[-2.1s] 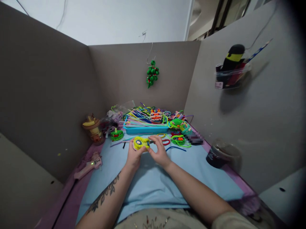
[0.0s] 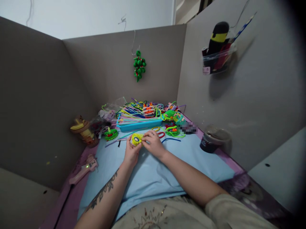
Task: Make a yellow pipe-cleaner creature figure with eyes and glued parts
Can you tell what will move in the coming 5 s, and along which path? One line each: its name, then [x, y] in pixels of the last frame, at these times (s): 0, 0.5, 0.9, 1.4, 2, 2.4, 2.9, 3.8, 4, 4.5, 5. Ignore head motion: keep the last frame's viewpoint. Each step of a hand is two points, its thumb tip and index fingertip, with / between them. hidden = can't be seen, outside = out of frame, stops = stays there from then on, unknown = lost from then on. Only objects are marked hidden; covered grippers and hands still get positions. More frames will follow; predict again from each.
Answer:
small blue and white eye piece: hidden hidden [143, 140] [139, 138] [145, 137] [144, 139] [143, 136] [139, 134] stops
left hand: [142, 144]/[134, 135] [141, 143]/[134, 136] [138, 142]/[134, 137] [134, 142]/[132, 136] [140, 145]/[134, 135] [140, 143]/[133, 136] [137, 141]/[133, 136] [138, 142]/[133, 135] stops
right hand: [143, 141]/[141, 141] [142, 141]/[140, 140] [142, 144]/[139, 136] [145, 141]/[146, 132] [147, 143]/[146, 134] [145, 144]/[145, 135] [147, 139]/[147, 133] [142, 142]/[139, 142] [141, 143]/[138, 142] [142, 141]/[139, 141] [144, 139]/[142, 142]

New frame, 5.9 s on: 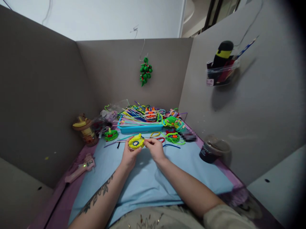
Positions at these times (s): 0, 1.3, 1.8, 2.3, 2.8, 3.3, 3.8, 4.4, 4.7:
small blue and white eye piece: [142, 138] [141, 140] [142, 139] [141, 141] [143, 142] [150, 138] [146, 142] [140, 146] [141, 145]
left hand: [142, 148]/[134, 137] [136, 143]/[130, 136] [137, 144]/[131, 136] [135, 142]/[129, 137] [137, 143]/[130, 138] [133, 142]/[129, 140] [138, 148]/[137, 141] [140, 144]/[141, 147] [140, 146]/[140, 144]
right hand: [144, 141]/[144, 141] [142, 145]/[145, 138] [143, 144]/[146, 137] [146, 142]/[146, 139] [146, 142]/[143, 143] [151, 137]/[150, 140] [146, 143]/[145, 142] [144, 147]/[139, 146] [143, 145]/[142, 147]

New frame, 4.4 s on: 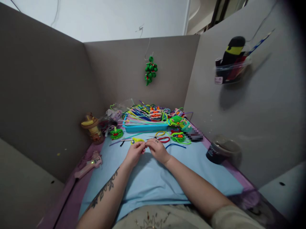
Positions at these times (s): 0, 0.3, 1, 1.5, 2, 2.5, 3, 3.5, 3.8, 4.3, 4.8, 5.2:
left hand: [146, 143]/[147, 146] [146, 144]/[145, 143] [146, 147]/[144, 152] [146, 144]/[144, 150] [147, 146]/[146, 149] [147, 147]/[145, 151] [147, 149]/[145, 152] [146, 147]/[144, 151] [146, 148]/[146, 150] [148, 148]/[145, 153] [147, 146]/[147, 150] [146, 145]/[146, 148]

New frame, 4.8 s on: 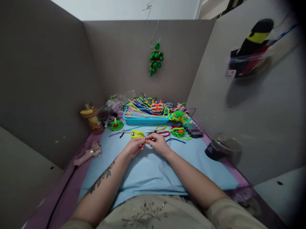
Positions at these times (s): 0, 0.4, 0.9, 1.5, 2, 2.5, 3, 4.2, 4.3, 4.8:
right hand: [146, 141]/[145, 141] [147, 139]/[145, 137] [147, 139]/[144, 139] [147, 140]/[147, 144] [148, 143]/[147, 147] [145, 140]/[145, 138] stops

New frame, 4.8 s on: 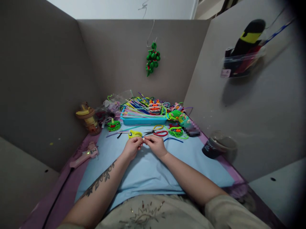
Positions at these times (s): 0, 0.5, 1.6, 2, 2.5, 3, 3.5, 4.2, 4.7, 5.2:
left hand: [144, 138]/[142, 144] [144, 138]/[143, 143] [144, 139]/[144, 144] [144, 140]/[144, 137] [143, 140]/[145, 138] [142, 139]/[144, 136] [142, 140]/[143, 142] [143, 138]/[141, 142] [145, 141]/[143, 145] [146, 141]/[144, 145]

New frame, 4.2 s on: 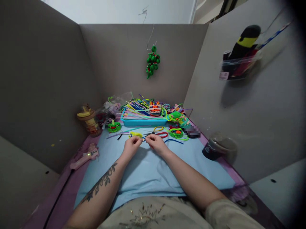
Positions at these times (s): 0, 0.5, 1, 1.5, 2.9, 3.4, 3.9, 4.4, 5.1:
right hand: [146, 138]/[147, 142] [145, 141]/[147, 144] [145, 142]/[147, 144] [145, 139]/[146, 141] [144, 139]/[146, 143] [145, 140]/[145, 142] [143, 143]/[141, 139] [142, 143]/[142, 141] [142, 144]/[142, 143]

